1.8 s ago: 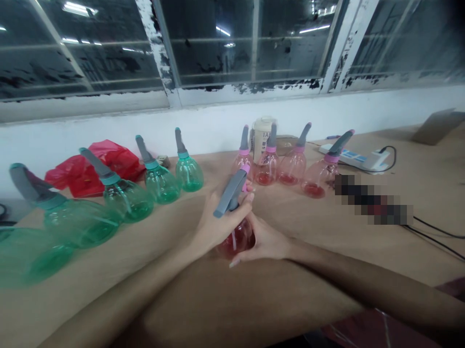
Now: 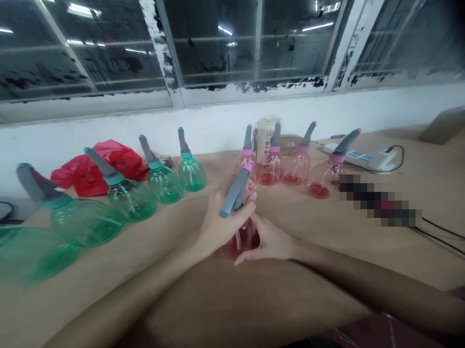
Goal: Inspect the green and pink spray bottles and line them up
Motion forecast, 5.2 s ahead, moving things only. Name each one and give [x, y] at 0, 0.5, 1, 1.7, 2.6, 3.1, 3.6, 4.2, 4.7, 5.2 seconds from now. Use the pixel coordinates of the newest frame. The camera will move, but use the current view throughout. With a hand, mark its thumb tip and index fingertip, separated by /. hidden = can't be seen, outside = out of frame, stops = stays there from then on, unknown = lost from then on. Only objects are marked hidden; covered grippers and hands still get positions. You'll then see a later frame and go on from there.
pink spray bottle: [239, 218] [239, 219] [239, 218] [235, 209] [218, 169] [222, 162] [218, 159] stops
pink spray bottle: [246, 157] [246, 157] [246, 157] [246, 157] [246, 157] [246, 157] [246, 157] [244, 158] [249, 162] [243, 204]
left hand: [252, 196]/[253, 190] [253, 198]/[252, 190] [254, 198]/[251, 195] [246, 219]/[234, 196] [227, 179]/[213, 164] [229, 170]/[219, 157] [250, 166]/[236, 161] [253, 160]/[233, 154] [256, 166]/[238, 158] [251, 216]/[231, 205]
right hand: [239, 267]/[229, 215] [239, 267]/[230, 214] [239, 269]/[229, 206] [239, 249]/[237, 205] [247, 208]/[249, 195] [247, 209]/[248, 198] [248, 210]/[248, 200] [248, 210]/[248, 200] [248, 208]/[251, 202] [240, 246]/[245, 198]

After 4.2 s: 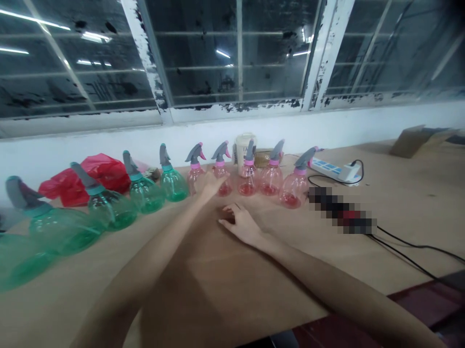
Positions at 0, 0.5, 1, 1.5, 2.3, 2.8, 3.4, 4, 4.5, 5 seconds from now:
pink spray bottle: [222, 172] [226, 176] [210, 215] [210, 222] [211, 220] [210, 220] [210, 222] [213, 220] [212, 221] [212, 227]
left hand: [229, 174]/[213, 168] [230, 179]/[217, 172] [215, 227]/[201, 216] [221, 201]/[214, 188] [217, 205]/[219, 190] [222, 203]/[224, 194] [222, 200]/[221, 202] [223, 201]/[225, 195] [223, 204]/[225, 197] [225, 206]/[221, 208]
right hand: [222, 220]/[224, 212] [221, 219]/[225, 213] [203, 254]/[216, 209] [205, 262]/[208, 212] [203, 258]/[214, 212] [203, 258]/[207, 207] [203, 260]/[207, 215] [209, 258]/[213, 214] [207, 255]/[211, 212] [207, 265]/[212, 219]

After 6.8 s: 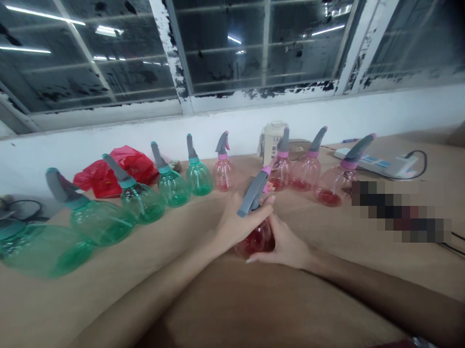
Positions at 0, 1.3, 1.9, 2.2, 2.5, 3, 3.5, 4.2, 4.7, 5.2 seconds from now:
pink spray bottle: [254, 221] [253, 221] [255, 220] [255, 221] [256, 221] [253, 222] [255, 219] [257, 183] [256, 164] [253, 161]
left hand: [272, 199]/[272, 191] [272, 199]/[265, 202] [273, 199]/[273, 189] [273, 200]/[271, 186] [274, 201]/[270, 196] [269, 199]/[269, 194] [271, 195]/[261, 175] [262, 184]/[250, 178] [263, 161]/[249, 154] [257, 159]/[245, 151]
right hand: [251, 261]/[250, 217] [252, 263]/[250, 215] [252, 262]/[251, 213] [252, 263]/[250, 212] [252, 263]/[250, 207] [253, 264]/[250, 219] [254, 257]/[252, 210] [260, 218]/[270, 187] [259, 214]/[268, 197] [258, 215]/[267, 198]

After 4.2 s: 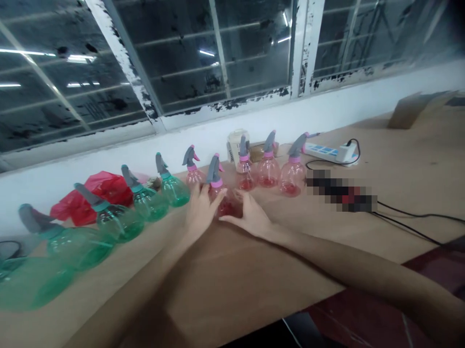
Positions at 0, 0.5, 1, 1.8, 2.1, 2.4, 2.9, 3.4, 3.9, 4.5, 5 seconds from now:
pink spray bottle: [221, 190] [222, 173] [220, 171] stops
pink spray bottle: [246, 167] [246, 167] [246, 167] [244, 165] [242, 166] [246, 173] [199, 223] [218, 223] [223, 216] stops
left hand: [222, 191]/[215, 186] [226, 170]/[215, 165] [222, 168]/[211, 163] [253, 166]/[238, 161] [250, 166]/[236, 164] [256, 176]/[239, 168] [205, 234]/[188, 218] [223, 218]/[213, 201] [225, 205]/[225, 203] unknown
right hand: [223, 221]/[233, 192] [223, 218]/[233, 201] [223, 218]/[233, 202] [231, 214]/[234, 197] [229, 214]/[234, 205] [229, 217]/[230, 216] [220, 242]/[226, 209] [217, 265]/[216, 218] [221, 252]/[225, 211] [218, 255]/[222, 209] [219, 255]/[222, 206]

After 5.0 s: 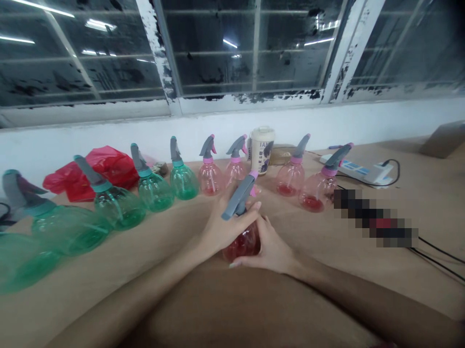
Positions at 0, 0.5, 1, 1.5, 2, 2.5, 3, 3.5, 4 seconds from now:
left hand: [256, 204]/[252, 200] [251, 207]/[250, 204] [255, 205]/[251, 206] [256, 205]/[251, 205] [256, 204]/[254, 205] [256, 205]/[252, 211] [256, 203]/[251, 206] stops

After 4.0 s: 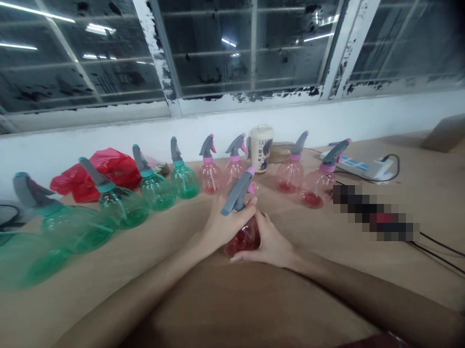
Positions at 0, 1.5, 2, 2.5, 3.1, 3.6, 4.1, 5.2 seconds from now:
pink spray bottle: [240, 220] [240, 221] [241, 221] [242, 219] [264, 188] [256, 173] stops
left hand: [253, 200]/[251, 203] [256, 201]/[248, 190] [259, 201]/[252, 205] [259, 197]/[250, 199] [252, 217]/[242, 197] [264, 234]/[257, 213] [265, 233]/[258, 213] [262, 232]/[258, 215]
right hand: [235, 262]/[240, 204] [235, 262]/[238, 211] [235, 264]/[239, 208] [232, 257]/[243, 207] [259, 206]/[275, 181] [256, 185]/[266, 171] [275, 178]/[291, 163] unknown

